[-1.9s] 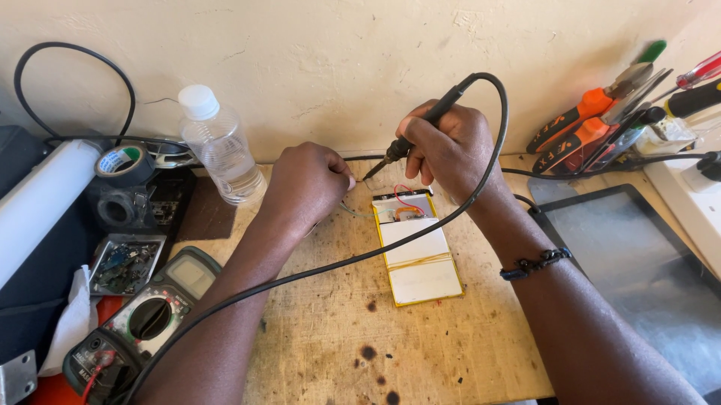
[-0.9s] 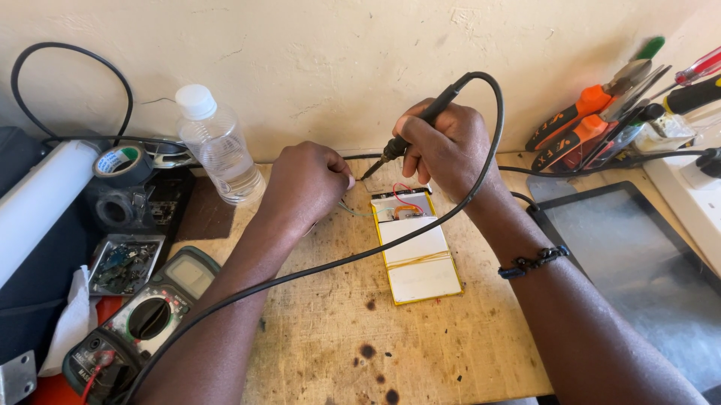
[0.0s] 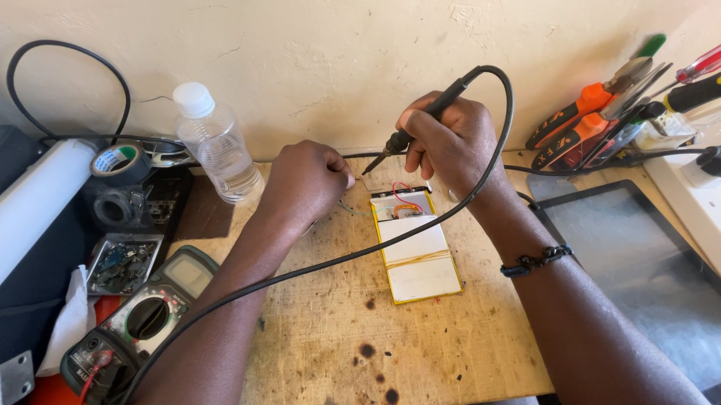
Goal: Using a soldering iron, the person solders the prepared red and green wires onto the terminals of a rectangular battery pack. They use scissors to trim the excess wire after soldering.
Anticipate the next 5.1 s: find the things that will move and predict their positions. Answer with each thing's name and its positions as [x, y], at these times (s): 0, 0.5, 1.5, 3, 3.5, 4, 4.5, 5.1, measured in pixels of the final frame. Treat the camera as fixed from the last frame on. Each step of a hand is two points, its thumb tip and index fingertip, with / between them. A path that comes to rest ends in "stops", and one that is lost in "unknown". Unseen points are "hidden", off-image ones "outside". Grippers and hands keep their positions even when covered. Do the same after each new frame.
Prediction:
black soldering iron: [413, 128] [410, 132] [407, 136] [409, 134] [416, 127] [430, 118] [442, 114] [449, 104]
short red wire: [356, 179] [356, 180] [357, 180] [357, 183] [354, 177] [357, 174] [362, 173] [374, 174]
left hand: [345, 173]/[352, 178] [344, 173]/[352, 179] [341, 176]/[352, 182] [340, 179]/[352, 183] [335, 173]/[347, 178] [342, 174]/[349, 176] [350, 173]/[356, 175] [372, 179]/[373, 187]
right hand: [410, 120]/[394, 123] [404, 128]/[391, 131] [403, 133]/[386, 132] [404, 128]/[389, 129] [412, 120]/[394, 122] [428, 107]/[411, 113] [439, 103]/[423, 109] [438, 128]/[432, 102]

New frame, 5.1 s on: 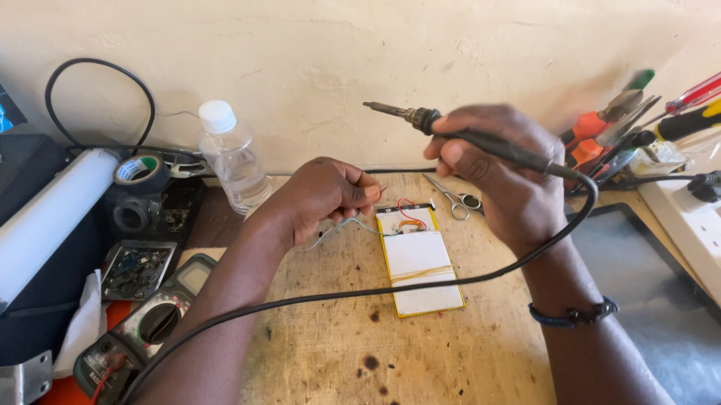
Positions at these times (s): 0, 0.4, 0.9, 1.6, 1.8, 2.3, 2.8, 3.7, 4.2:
black soldering iron: [455, 129] [432, 142] [419, 146] [469, 125] [499, 116] [488, 162] [470, 178] [461, 180] [458, 183]
short red wire: [382, 190] [391, 196] [396, 194] [395, 203] [397, 210] [400, 217] [400, 219] stops
left hand: [380, 194]/[380, 202] [390, 199]/[383, 213] [384, 198]/[384, 207] [387, 197]/[389, 200] [388, 203]/[389, 210] [389, 214]/[397, 215] [388, 213]/[395, 216] [398, 209]/[396, 216] [398, 209]/[397, 217]
right hand: [445, 151]/[440, 127] [408, 187]/[405, 165] [400, 188]/[400, 171] [467, 141]/[441, 118] [543, 95]/[482, 92] [466, 145]/[468, 174] [450, 162]/[448, 185] [445, 171]/[442, 182] [441, 171]/[438, 185]

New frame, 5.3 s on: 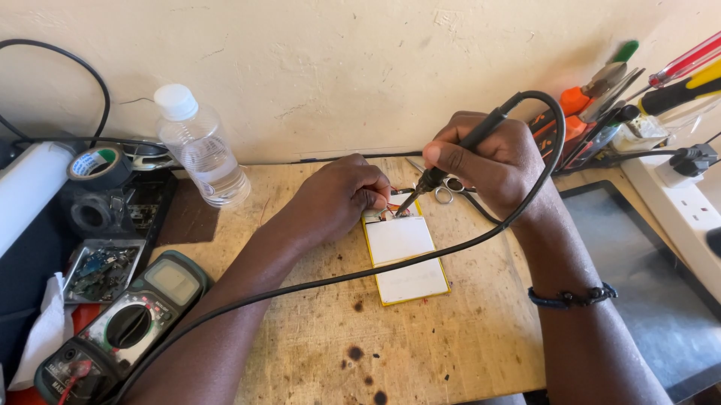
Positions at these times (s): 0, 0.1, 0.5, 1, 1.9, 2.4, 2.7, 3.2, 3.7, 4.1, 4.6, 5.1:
black soldering iron: [447, 163] [447, 162] [449, 162] [449, 162] [449, 162] [449, 162] [449, 163] [450, 162] [477, 138] [491, 107] [151, 173] [57, 227]
left hand: [384, 194]/[385, 201] [384, 194]/[385, 201] [385, 195]/[384, 202] [386, 194]/[385, 202] [384, 194]/[385, 202] [385, 194]/[386, 201] [383, 194]/[386, 201] [383, 192]/[383, 200] [368, 175]/[374, 181] [363, 161]/[366, 170] [383, 164]/[373, 168] [377, 161]/[375, 163]
right hand: [423, 149]/[425, 164] [424, 147]/[425, 164] [426, 147]/[426, 163] [425, 147]/[424, 164] [427, 148]/[428, 164] [427, 147]/[426, 164] [426, 148]/[426, 164] [427, 146]/[426, 163] [463, 115]/[456, 136] [523, 66]/[493, 98] [118, 182]/[127, 184] [59, 244]/[69, 218]

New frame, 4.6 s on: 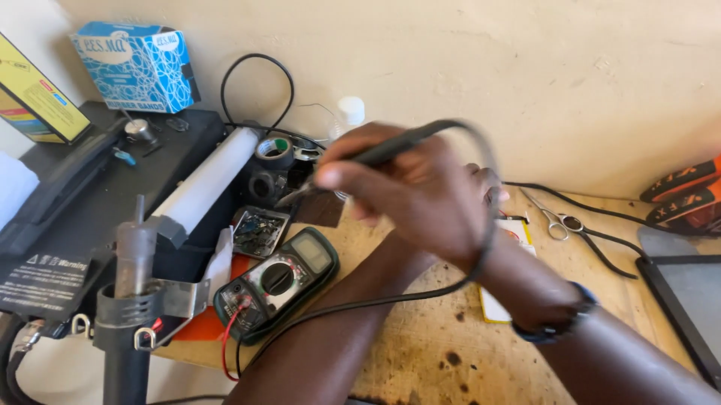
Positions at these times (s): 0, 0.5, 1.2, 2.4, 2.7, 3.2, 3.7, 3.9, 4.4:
black soldering iron: [349, 166] [242, 194] [281, 221] stops
small silver scissors: [550, 217] [550, 217] hidden [590, 185] [611, 175] [611, 156] [569, 208] [564, 219] [551, 224]
left hand: [496, 195]/[483, 196] [492, 191]/[490, 192] [469, 186]/[459, 182] [500, 228]/[492, 223] [515, 219]/[522, 211] [516, 214]/[529, 220] [507, 212]/[511, 204] [504, 212]/[510, 204] [504, 206]/[506, 198]
right hand: [327, 170]/[323, 171] [239, 207]/[251, 188] [436, 180]/[430, 168] [583, 171]/[577, 173] [596, 157]/[581, 150] [616, 144]/[585, 129] [575, 232]/[550, 198] [576, 245]/[551, 217] [564, 250]/[540, 222]

